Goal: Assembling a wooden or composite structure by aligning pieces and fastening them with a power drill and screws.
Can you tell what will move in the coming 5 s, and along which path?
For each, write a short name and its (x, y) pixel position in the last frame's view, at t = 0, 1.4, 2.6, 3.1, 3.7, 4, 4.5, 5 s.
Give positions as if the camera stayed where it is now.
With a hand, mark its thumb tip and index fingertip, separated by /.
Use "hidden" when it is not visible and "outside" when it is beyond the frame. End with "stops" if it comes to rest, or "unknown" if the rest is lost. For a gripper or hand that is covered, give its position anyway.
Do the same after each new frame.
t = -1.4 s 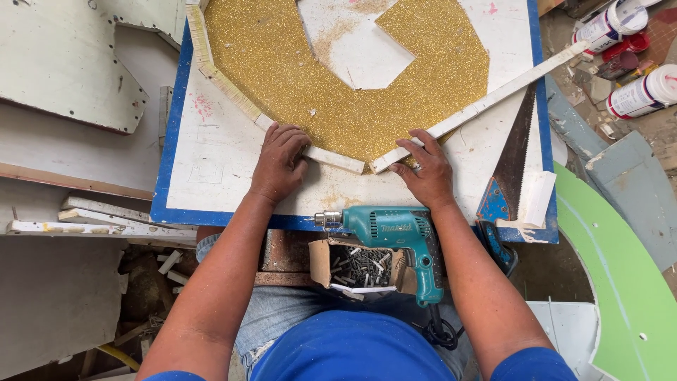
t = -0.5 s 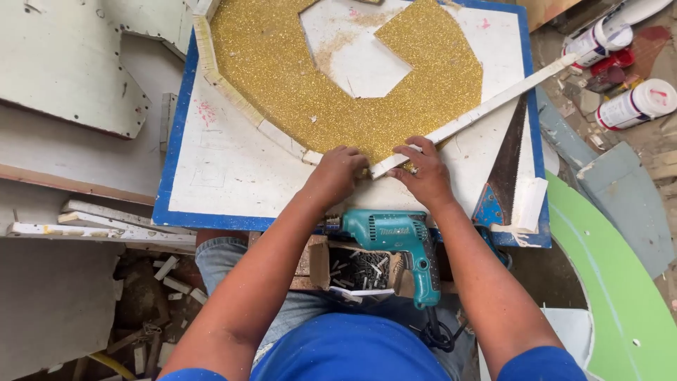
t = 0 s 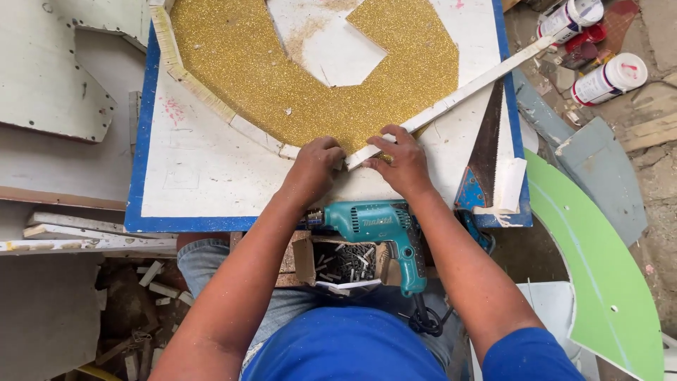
long white wooden strip: (450, 102) (472, 131) (466, 129) (463, 129) (462, 126) (461, 129) (468, 136) (467, 137)
left hand: (338, 167)/(337, 169) (341, 174)/(340, 164) (351, 161)/(342, 153) (350, 156)/(340, 145) (349, 153)/(340, 143) (356, 162)/(346, 149) (333, 172)/(344, 157) (340, 174)/(343, 162)
right hand: (365, 161)/(368, 141) (404, 156)/(398, 141) (398, 159)/(398, 154) (393, 157)/(393, 156) (414, 171)/(412, 168) (474, 113)/(483, 106) (406, 156)/(401, 141) (406, 159)/(400, 145)

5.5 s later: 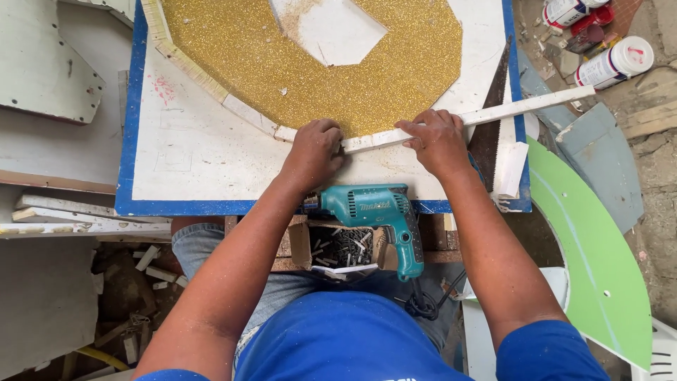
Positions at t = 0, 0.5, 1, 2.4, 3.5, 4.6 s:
long white wooden strip: (469, 119) (468, 119) (468, 119) (469, 123) (464, 191) (451, 202)
left hand: (340, 158)/(339, 143) (341, 155)/(338, 143) (340, 157)/(338, 143) (341, 155)/(337, 144) (326, 147)/(326, 143) (313, 146)/(310, 137)
right hand: (405, 141)/(400, 125) (406, 141)/(399, 124) (406, 140)/(398, 125) (406, 142)/(399, 128) (464, 108)/(484, 101) (435, 173)/(464, 143)

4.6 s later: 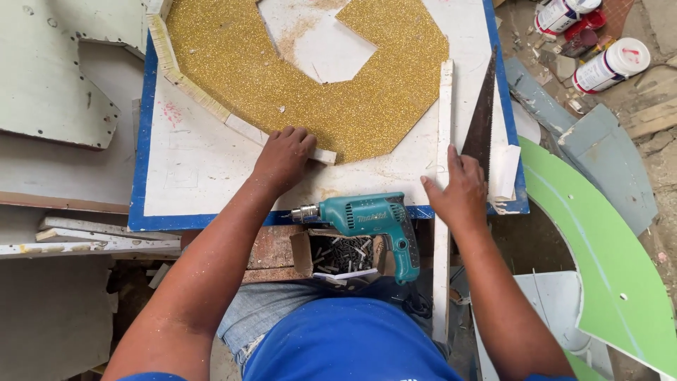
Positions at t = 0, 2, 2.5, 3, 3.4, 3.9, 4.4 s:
curved cut-out panel with gold glitter face and white back: (309, 97) hidden hidden outside (287, 23) (303, 99) (301, 118)
long white wooden strip: (443, 206) (444, 189) (436, 191) (469, 220) (512, 199) (434, 97) (426, 103)
left hand: (311, 160)/(307, 152) outside unknown
right hand: (426, 180)/(452, 150) (383, 152)/(385, 124) (423, 230)/(446, 193) (476, 278)/(489, 229) (501, 275)/(522, 238) (433, 143)/(448, 109) (448, 151)/(455, 127)

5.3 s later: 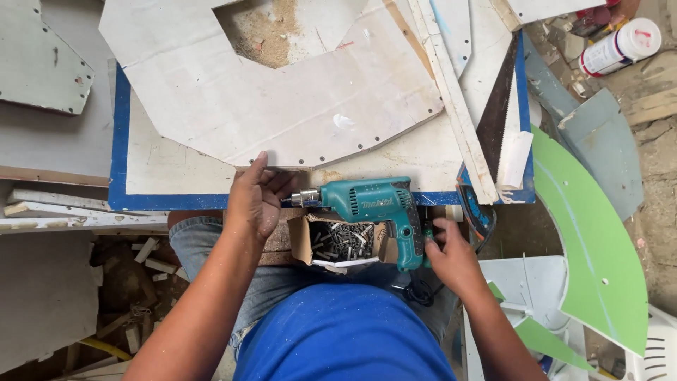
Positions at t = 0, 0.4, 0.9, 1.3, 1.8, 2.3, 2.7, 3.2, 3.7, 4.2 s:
green-handled screwdriver: (428, 235) (434, 243) (442, 252) (563, 260) (344, 132) (332, 126) (326, 113) (328, 123) (322, 121) (313, 144)
left hand: (264, 155)/(261, 163) (268, 155)/(268, 166) (285, 160)/(295, 160) (286, 159)/(297, 159) (291, 154)/(302, 164) (296, 158)/(307, 165) (297, 160)/(308, 166) stops
right hand: (430, 245)/(435, 223) (425, 254)/(435, 227) (436, 273)/(445, 242) (558, 259)/(578, 240) (366, 89)/(352, 88) (345, 78)/(332, 92) (328, 106)/(313, 107) (327, 110)/(328, 120) (305, 120)/(286, 106) (297, 167)/(276, 155)

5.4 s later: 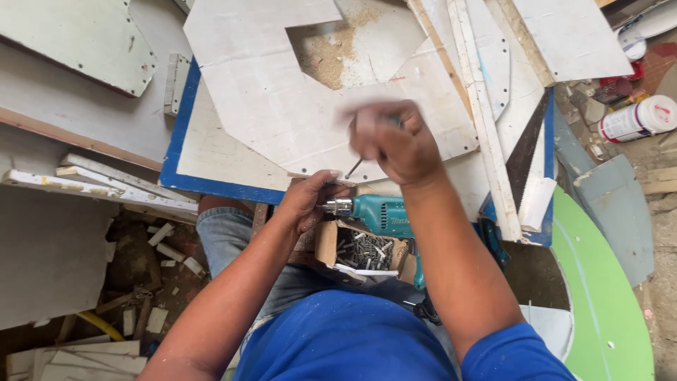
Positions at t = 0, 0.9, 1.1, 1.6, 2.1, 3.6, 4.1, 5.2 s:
green-handled screwdriver: (376, 143) (386, 155) (383, 145) (378, 143) (379, 132) (366, 147) (361, 148) (367, 144)
right hand: (375, 117)/(359, 133) (377, 183)/(350, 168) (399, 101)/(392, 85) (387, 116)/(382, 86) (392, 98)/(380, 99) (368, 147)/(361, 115) (367, 155)/(355, 123) (375, 134)/(357, 97)

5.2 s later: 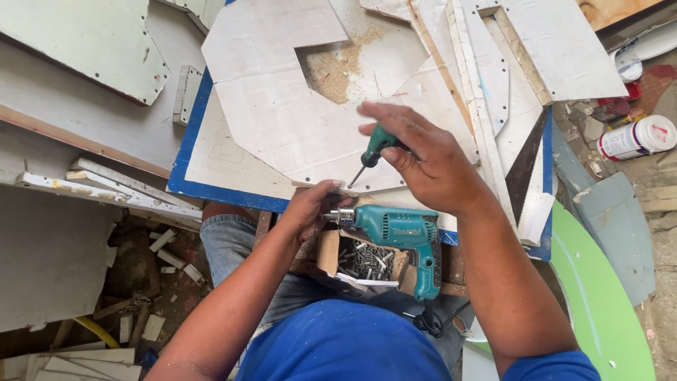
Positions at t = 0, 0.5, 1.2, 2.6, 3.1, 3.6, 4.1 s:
green-handled screwdriver: (372, 155) (372, 156) (385, 146) (385, 144) (385, 145) (368, 151) (371, 152)
right hand: (380, 146)/(364, 110) (372, 151)/(366, 116) (364, 141)/(397, 116) (367, 143)/(398, 108) (380, 129)/(398, 101) (359, 157)/(351, 120) (363, 143)/(361, 116)

